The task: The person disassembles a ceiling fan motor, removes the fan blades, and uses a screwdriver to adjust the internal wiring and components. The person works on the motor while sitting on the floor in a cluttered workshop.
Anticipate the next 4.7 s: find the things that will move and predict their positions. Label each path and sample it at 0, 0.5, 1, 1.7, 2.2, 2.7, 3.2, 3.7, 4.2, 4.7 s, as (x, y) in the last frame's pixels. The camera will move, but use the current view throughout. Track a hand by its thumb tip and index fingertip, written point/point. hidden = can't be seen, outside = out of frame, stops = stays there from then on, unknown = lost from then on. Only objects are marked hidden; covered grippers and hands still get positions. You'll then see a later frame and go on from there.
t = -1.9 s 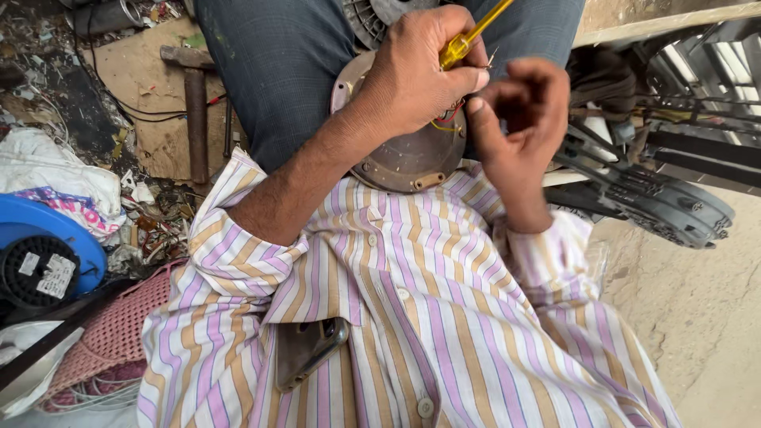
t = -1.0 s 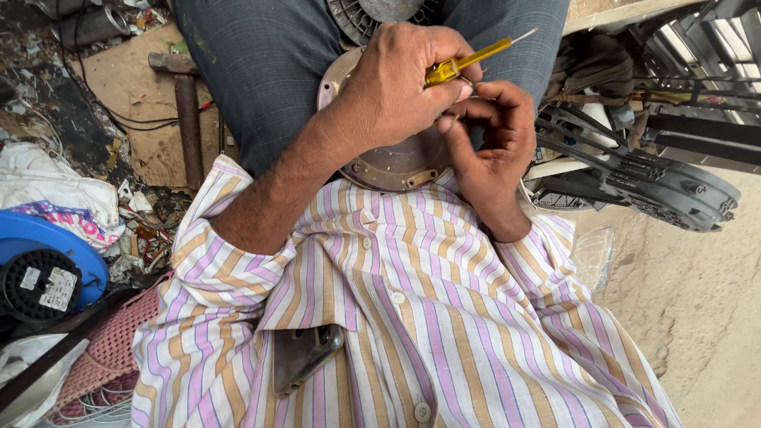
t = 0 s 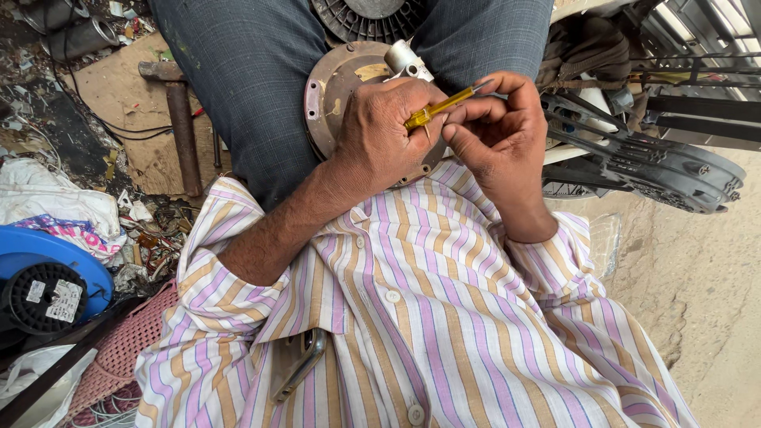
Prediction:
yellow screwdriver: (438, 108) (438, 97) (445, 116) (438, 97) (448, 105) (449, 114) (449, 108) (423, 111) (374, 105) (395, 122)
left hand: (442, 110)/(439, 106) (437, 110)/(437, 99) (423, 115)/(441, 103) (437, 104)/(433, 97) (418, 110)/(430, 99) (423, 109)/(433, 103) (431, 112)/(435, 101) (437, 109)/(428, 100) (410, 121)/(407, 112) (434, 139)/(427, 123)
right hand: (447, 126)/(482, 86) (453, 112)/(480, 101) (458, 113)/(463, 87) (452, 108)/(471, 104) (470, 96)/(493, 71) (460, 106)/(484, 70) (468, 104)/(484, 80) (468, 90)/(478, 63) (454, 103)/(479, 70) (448, 129)/(480, 99)

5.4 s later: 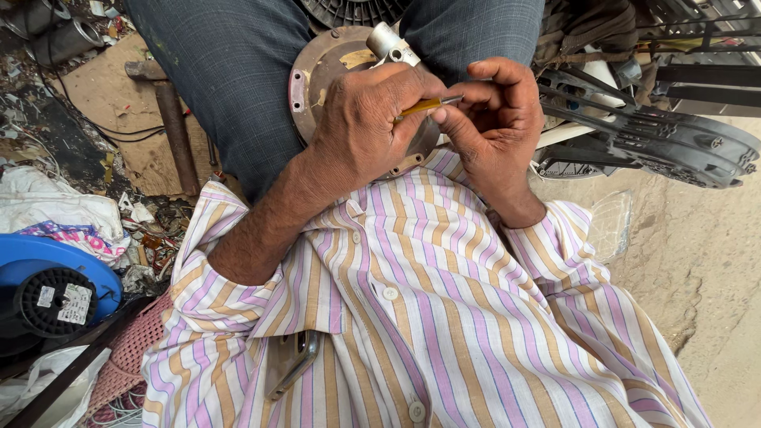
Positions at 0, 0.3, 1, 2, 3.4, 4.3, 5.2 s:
yellow screwdriver: (423, 107) (418, 125) (451, 134) (434, 110) (435, 129) (402, 98) (408, 103)
left hand: (437, 102)/(436, 93) (434, 114)/(440, 114) (443, 113)/(462, 78) (446, 105)/(446, 69) (448, 112)/(449, 79) (424, 96)/(426, 66) (430, 97)/(425, 56)
right hand: (441, 112)/(478, 69) (454, 117)/(478, 84) (456, 120)/(479, 102) (455, 120)/(493, 105) (463, 111)/(482, 82) (460, 105)/(498, 70) (430, 99)/(458, 57)

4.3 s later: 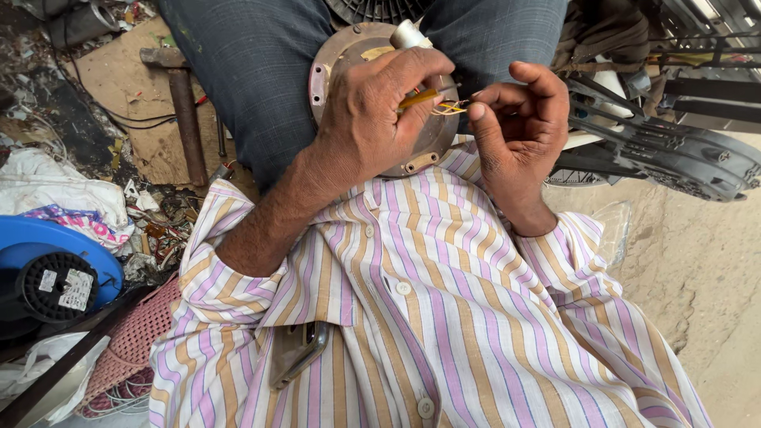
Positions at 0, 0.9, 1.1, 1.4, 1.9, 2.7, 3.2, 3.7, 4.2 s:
yellow screwdriver: (421, 97) (427, 103) (389, 80) (373, 83) (359, 81) (285, 96) (356, 111) (335, 121) (339, 118)
round fan motor with shaft and wires: (382, 96) (382, 96) (385, 104) (388, 107) (377, 105) (371, 117) (386, 120) (379, 117) (379, 116)
left hand: (442, 96)/(448, 67) (448, 98)/(448, 57) (422, 85)/(419, 45) (415, 99)/(409, 88) (396, 99)/(389, 95) (321, 80)/(300, 80) (344, 136)/(341, 113) stops
right hand: (477, 107)/(517, 74) (447, 100)/(480, 59) (452, 90)/(478, 49) (451, 102)/(511, 40) (416, 108)/(441, 68) (419, 98)/(450, 62) (424, 86)/(463, 57) (417, 87)/(455, 57) (414, 88)/(465, 38)

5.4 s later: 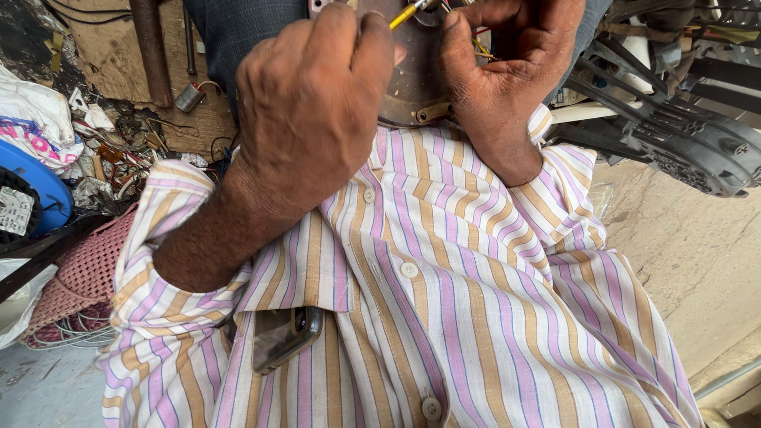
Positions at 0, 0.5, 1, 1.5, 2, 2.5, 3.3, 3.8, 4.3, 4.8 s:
yellow screwdriver: (401, 17) (411, 17) (410, 16) (408, 17) (396, 21) (394, 25) (409, 20) (395, 24) (473, 76) (378, 26)
round fan motor with shaft and wires: (411, 52) (417, 53) (416, 53) (413, 48) (410, 42) (402, 29) (411, 30) (413, 35) (399, 5) (407, 17)
left hand: (390, 48)/(369, 30) (409, 55)/(382, 29) (404, 47)/outside (383, 45)/(366, 34) (387, 44)/outside (390, 47)/(368, 39) (395, 54)/(389, 12) (381, 62)/(363, 33) (472, 83)/(469, 45) (426, 52)/(413, 41)
right hand: (451, 18)/outside (452, 12)/outside (453, 7)/outside (453, 8)/outside (454, 10)/outside (454, 16)/outside (456, 18)/outside (460, 39)/outside (495, 66)/(587, 27) (426, 48)/outside

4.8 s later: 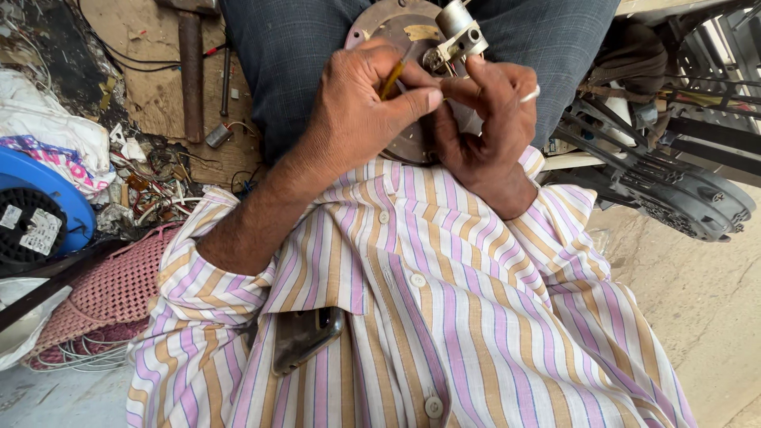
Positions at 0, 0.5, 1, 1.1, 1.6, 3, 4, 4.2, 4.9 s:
yellow screwdriver: (392, 77) (397, 99) (381, 72) (331, 62) (412, 93) (409, 76) (415, 74) (417, 72) (428, 63)
round fan motor with shaft and wires: (416, 71) (411, 94) (416, 98) (415, 95) (412, 86) (423, 81) stops
left hand: (431, 98)/(420, 90) (415, 78)/(425, 65) (405, 67)/(391, 62) (375, 64)/(362, 45) (379, 112)/(389, 79) (406, 102)/(386, 92) (410, 98)/(389, 92) (405, 88)/(383, 91) (410, 88)/(407, 53)
right hand: (431, 95)/(474, 58) (451, 95)/(487, 55) (453, 97)/(489, 54) (457, 96)/(494, 56) (466, 95)/(509, 66) (458, 79)/(506, 49) (456, 70)/(499, 43) (459, 67)/(496, 42) (457, 65)/(481, 39)

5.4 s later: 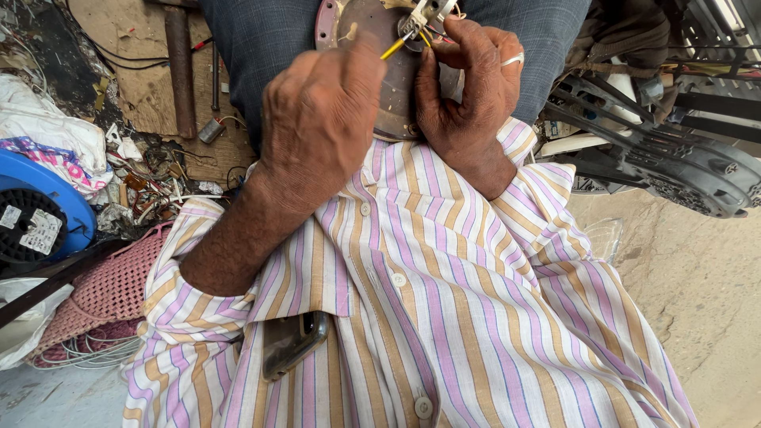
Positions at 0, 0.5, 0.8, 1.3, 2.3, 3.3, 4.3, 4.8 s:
yellow screwdriver: (391, 50) (400, 47) (392, 52) (378, 66) (374, 57) (434, 76) (427, 78) (443, 70)
left hand: (385, 72)/(377, 27) (378, 71)/(377, 46) (378, 83)/(363, 79) (380, 77)/(366, 53) (371, 71)/(359, 73) (406, 70)/(414, 51) (430, 85)/(421, 75) (431, 88)/(426, 74)
right hand: (432, 46)/(451, 18) (436, 45)/(453, 17) (418, 51)/outside (401, 48)/outside (406, 41)/outside (469, 68)/(515, 13) (440, 82)/(485, 32) (450, 95)/(499, 56)

